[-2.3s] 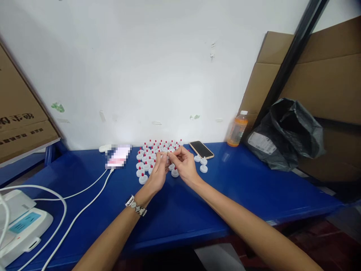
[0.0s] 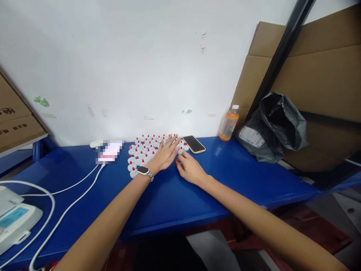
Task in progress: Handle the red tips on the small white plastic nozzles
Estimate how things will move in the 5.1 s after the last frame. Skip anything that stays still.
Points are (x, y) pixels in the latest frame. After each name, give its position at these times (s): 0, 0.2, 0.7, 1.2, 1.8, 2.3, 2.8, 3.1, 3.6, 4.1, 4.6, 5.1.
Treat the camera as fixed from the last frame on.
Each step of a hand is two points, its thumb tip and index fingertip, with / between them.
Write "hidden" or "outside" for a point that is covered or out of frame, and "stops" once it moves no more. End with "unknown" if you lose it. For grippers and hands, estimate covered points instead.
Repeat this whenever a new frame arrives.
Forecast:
white plastic nozzle: (168, 170) (168, 170) (168, 170) (168, 170) (168, 170) (165, 162) (154, 157) (157, 158) (155, 157) (155, 159) (162, 158) hidden
white plastic nozzle: (173, 164) (173, 164) (173, 164) (173, 164) (173, 164) (173, 164) (173, 164) (173, 164) (173, 164) (173, 164) (173, 164) (167, 160)
left hand: (179, 149)/(182, 139) (176, 148)/(179, 140) (164, 157)/(168, 154) (150, 159)/(152, 158) (158, 163)/(159, 162) (167, 164)/(168, 160) (154, 153)/(157, 156) (155, 154)/(160, 159) (152, 153)/(158, 157) (151, 153)/(159, 154) (153, 152)/(157, 156) (162, 160)/(162, 155)
right hand: (177, 162)/(176, 163) (171, 162)/(168, 159) (170, 163)/(168, 161) (160, 160)/(161, 161) (165, 153)/(165, 153) (168, 149)/(170, 149) (163, 147)/(168, 150) (159, 151)/(166, 154) (155, 152)/(164, 156) (155, 153)/(163, 157) (165, 157)/(164, 154) (169, 158)/(170, 159)

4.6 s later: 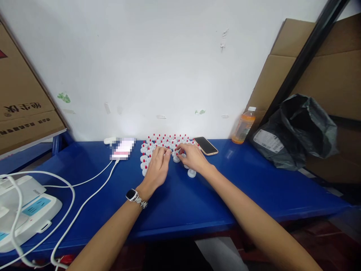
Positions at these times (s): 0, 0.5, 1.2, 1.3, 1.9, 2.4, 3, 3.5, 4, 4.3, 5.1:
white plastic nozzle: (187, 166) (182, 160) (174, 158) (174, 158) (165, 156) (168, 156) (168, 156) (172, 165) (173, 165) hidden hidden
white plastic nozzle: (192, 172) (192, 172) (192, 172) (192, 172) (192, 172) (192, 172) (192, 172) (192, 172) (192, 172) (173, 162) hidden
left hand: (169, 151)/(172, 155) (177, 160)/(176, 154) (154, 145)/(159, 150) (154, 145)/(159, 150) (161, 147)/(169, 153) (163, 149)/(170, 154) (165, 150)/(172, 154) (156, 145)/(163, 151) (165, 149)/(168, 156) (171, 154)/(172, 155) (153, 145)/(159, 146)
right hand: (179, 156)/(177, 153) (183, 158)/(185, 159) (162, 163)/(163, 161) (162, 162)/(163, 161) (176, 149)/(178, 152) (174, 151)/(180, 156) (170, 154)/(177, 158) (173, 164)/(171, 163) (186, 169)/(184, 167) (173, 150)/(174, 152) (173, 158)/(171, 154)

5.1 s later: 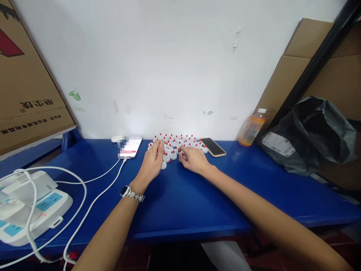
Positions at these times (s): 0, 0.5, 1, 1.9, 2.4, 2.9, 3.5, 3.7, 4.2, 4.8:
white plastic nozzle: hidden hidden (181, 152) (180, 152) (180, 152) (180, 154) (180, 167) (179, 167) hidden hidden
left hand: (163, 143)/(168, 145) (164, 143)/(168, 148) (176, 148)/(178, 150) (175, 148)/(177, 151) (175, 148)/(179, 152) (178, 151)/(180, 156) (176, 149)/(176, 151) (178, 153)/(175, 150) (176, 166)/(154, 144) (179, 160)/(160, 141)
right hand: (181, 157)/(179, 153) (172, 159)/(173, 160) (186, 149)/(184, 150) (187, 148)/(189, 151) (185, 151)/(187, 154) (182, 153)/(187, 157) (180, 162)/(181, 164) (181, 161)/(181, 155) (176, 163)/(183, 142) (177, 157)/(182, 141)

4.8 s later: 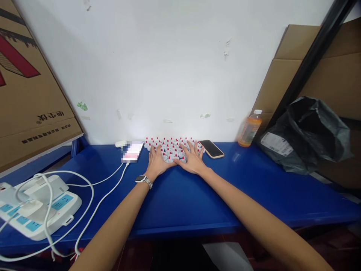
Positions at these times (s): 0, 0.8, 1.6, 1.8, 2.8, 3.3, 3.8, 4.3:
white plastic nozzle: hidden hidden (186, 161) (186, 162) (188, 167) (186, 168) (185, 169) (184, 171)
left hand: (178, 163)/(160, 146) (177, 162)/(177, 155) (182, 160)/(180, 164) (183, 160)/(182, 165) (187, 163)/(187, 169) (184, 166)/(183, 168) (176, 158)/(177, 156) (180, 154)/(179, 155)
right hand: (176, 160)/(180, 145) (180, 165)/(180, 156) (182, 164)/(182, 158) (182, 164)/(184, 160) (185, 162)/(185, 162) (184, 156)/(188, 157) (183, 168)/(184, 168) (184, 154)/(184, 152)

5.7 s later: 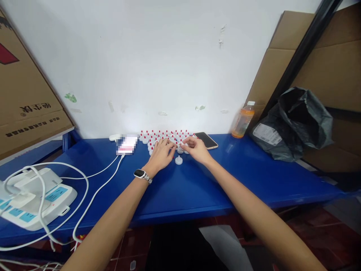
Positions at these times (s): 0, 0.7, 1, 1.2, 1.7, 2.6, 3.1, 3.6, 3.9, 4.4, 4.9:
white plastic nozzle: (179, 160) (179, 160) (179, 160) (179, 160) (179, 160) (179, 160) (179, 160) (171, 166) stops
white plastic nozzle: (180, 150) (181, 154) (180, 158) stops
white plastic nozzle: hidden hidden hidden (179, 144) (182, 153) (179, 147) (179, 146) (164, 155) (164, 156) (173, 147) (174, 146)
left hand: (176, 148)/(177, 149) (176, 147)/(175, 150) (175, 146)/(174, 149) (177, 146)/(177, 142) (180, 145)/(178, 148) (178, 144)/(175, 151) (174, 146)/(175, 146) (167, 150)/(165, 150) (167, 152)/(165, 153) (175, 143)/(173, 146) (170, 137)/(171, 147)
right hand: (180, 146)/(182, 145) (178, 147)/(180, 146) (179, 145)/(179, 146) (179, 139)/(179, 141) (177, 139)/(178, 144) (178, 139)/(178, 144) (177, 146)/(176, 143) (169, 165)/(169, 163) (171, 165)/(171, 162) (175, 145)/(174, 143) (179, 142)/(177, 142)

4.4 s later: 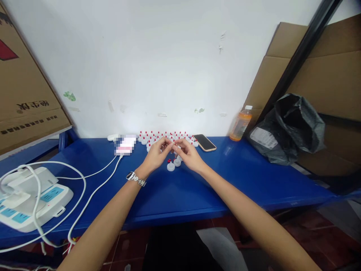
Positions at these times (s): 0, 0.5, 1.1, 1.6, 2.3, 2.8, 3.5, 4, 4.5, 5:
white plastic nozzle: (173, 148) (174, 148) (176, 149) (161, 166) stops
white plastic nozzle: hidden hidden hidden hidden (171, 149) (175, 148) (180, 158) stops
left hand: (174, 145)/(173, 147) (170, 138)/(171, 148) (172, 147)/(173, 151) (159, 153)/(157, 154) (171, 145)/(168, 149) (171, 140)/(167, 151) (165, 141)/(161, 151) (167, 148)/(167, 154) (160, 145)/(161, 147) (162, 143)/(162, 144)
right hand: (175, 147)/(174, 145) (179, 143)/(177, 143) (179, 145)/(179, 144) (161, 164)/(161, 164) (170, 149)/(170, 151) (171, 151)/(169, 149) (180, 141)/(179, 147) (175, 147)/(175, 146) (171, 149)/(172, 148) (168, 145)/(167, 144)

